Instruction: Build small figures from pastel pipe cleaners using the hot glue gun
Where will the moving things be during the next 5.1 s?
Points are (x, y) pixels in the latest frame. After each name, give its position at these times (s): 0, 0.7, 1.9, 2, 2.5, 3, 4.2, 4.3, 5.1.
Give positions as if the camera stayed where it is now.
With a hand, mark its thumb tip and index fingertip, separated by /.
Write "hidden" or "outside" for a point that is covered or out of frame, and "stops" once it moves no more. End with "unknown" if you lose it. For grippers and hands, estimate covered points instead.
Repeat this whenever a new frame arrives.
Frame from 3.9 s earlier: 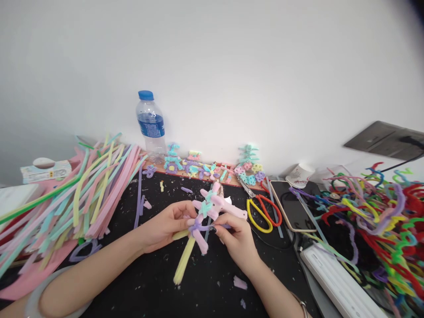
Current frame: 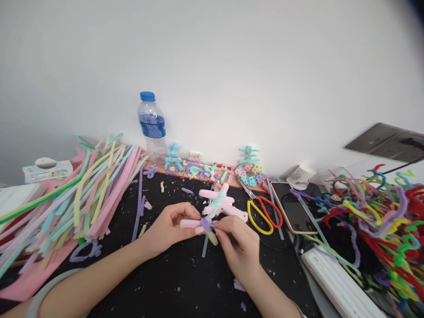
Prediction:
pink, teal and yellow pipe cleaner figure: (209, 216) (205, 211) (204, 209) stops
left hand: (203, 229)/(196, 222) (206, 235)/(204, 206) (205, 221)/(206, 207) (205, 221)/(206, 205) (206, 222)/(203, 220) (206, 223)/(204, 220) stops

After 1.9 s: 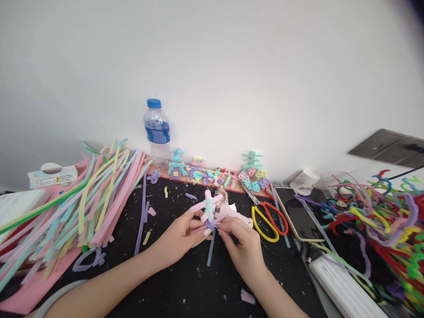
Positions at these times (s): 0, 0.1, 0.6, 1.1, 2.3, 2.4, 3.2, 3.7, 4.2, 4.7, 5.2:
left hand: (211, 229)/(211, 214) (211, 229)/(211, 212) (212, 230)/(208, 227) (212, 230)/(210, 227) (213, 231)/(211, 229) (213, 231)/(211, 228) (213, 232)/(211, 229) (212, 231)/(210, 230) (211, 230)/(216, 226) (212, 230)/(214, 231) (211, 228)/(212, 232)

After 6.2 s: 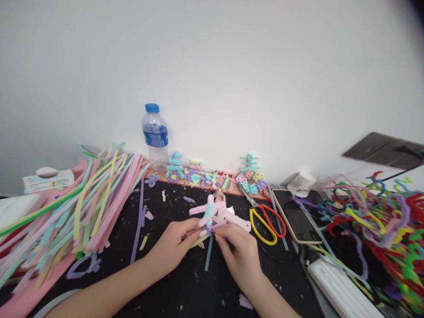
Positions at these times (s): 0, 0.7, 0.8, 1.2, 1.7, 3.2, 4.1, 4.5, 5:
pink, teal and yellow pipe cleaner figure: (209, 221) (209, 222) (209, 222) (208, 224) (200, 211) (179, 192) stops
red and yellow handled scissors: (262, 215) (262, 215) (262, 215) (262, 215) (262, 215) (219, 229) (217, 230) (217, 232) (237, 222)
short purple pipe cleaner: (214, 231) (219, 235) (218, 235) (218, 238) (212, 229) (193, 204) (192, 205) (192, 206) hidden
left hand: (205, 231)/(208, 237) (204, 231)/(207, 231) (203, 232)/(209, 224) (205, 234)/(212, 229) (201, 223)/(200, 226) (185, 198)/(186, 197) (189, 205)/(189, 203) (190, 205)/(189, 204) (187, 201)/(185, 199)
right hand: (219, 234)/(211, 234) (218, 235)/(213, 234) (217, 234)/(212, 234) (217, 238)/(212, 241) (226, 236)/(221, 225) (220, 236)/(225, 226) (221, 237)/(224, 233) (219, 238)/(223, 238) (231, 222)/(240, 230)

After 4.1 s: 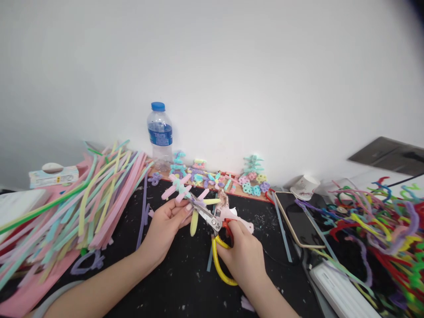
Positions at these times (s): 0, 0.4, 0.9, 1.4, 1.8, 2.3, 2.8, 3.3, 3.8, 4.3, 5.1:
pink, teal and yellow pipe cleaner figure: (185, 193) (184, 195) (184, 194) (194, 196) (202, 203) (209, 212) (210, 214) (213, 218) (196, 197) (192, 194) (190, 192)
red and yellow handled scissors: (220, 231) (220, 233) (240, 224) (258, 203) (252, 204) (267, 205) stops
mint pipe cleaner tree with flowers: (254, 177) (254, 177) (254, 177) (254, 177) (237, 175) (238, 175) (238, 175) (238, 175) (236, 175) (258, 177) (261, 177)
short purple pipe cleaner: (199, 206) (198, 207) hidden hidden hidden hidden (224, 249) stops
small pink pipe cleaner flower with teal stem: (228, 184) (228, 184) (228, 184) (228, 184) (228, 184) (228, 184) (228, 184) (228, 184) (228, 184) (228, 184) (220, 182)
left hand: (192, 205)/(193, 203) (193, 205)/(193, 204) (191, 201)/(189, 199) (196, 206)/(193, 204) (202, 214)/(201, 213) (206, 220)/(205, 222) (206, 222)/(204, 222) (208, 228)/(203, 227) (195, 206)/(191, 207) (193, 203)/(187, 204) (191, 200)/(187, 202)
right hand: (223, 238)/(227, 235) (222, 239)/(226, 239) (234, 224)/(243, 232) (257, 212)/(262, 205) (257, 210)/(258, 202) (231, 234)/(225, 230) (225, 234)/(224, 222) (219, 238)/(215, 237) (246, 182)/(250, 173) (266, 182)/(270, 179) (226, 180)/(225, 180)

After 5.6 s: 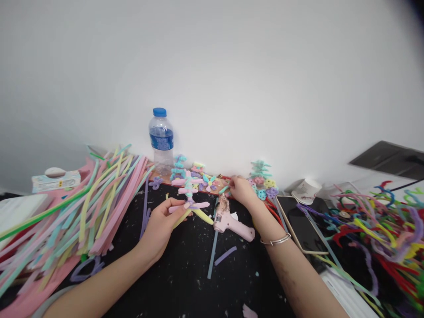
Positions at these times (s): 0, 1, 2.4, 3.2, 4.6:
small pink pipe cleaner flower with teal stem: (225, 188) (238, 182) (244, 182) stops
small purple pipe cleaner flower with teal leaves: (209, 181) (209, 181) (219, 182) (211, 182) (220, 183)
right hand: (231, 187)/(230, 186) (244, 183)/(239, 177) (228, 176)/(221, 176) (214, 182)/(208, 178) (218, 179)/(220, 179)

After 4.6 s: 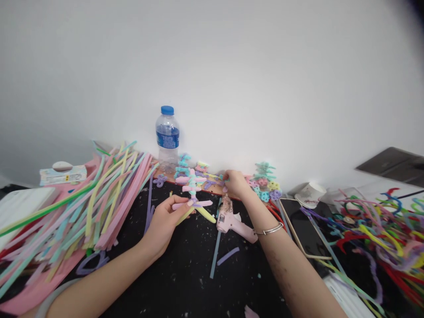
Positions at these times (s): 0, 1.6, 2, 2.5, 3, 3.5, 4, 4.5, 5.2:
small purple pipe cleaner flower with teal leaves: (223, 184) (214, 184) (218, 184) (219, 185) stops
right hand: (222, 180)/(224, 179) (216, 184)/(210, 185) (220, 173)/(216, 175) (220, 177)/(219, 176) (222, 174)/(219, 175) (222, 179)/(224, 175) (224, 179)/(226, 176) (228, 177)/(229, 176) (243, 177)/(238, 178)

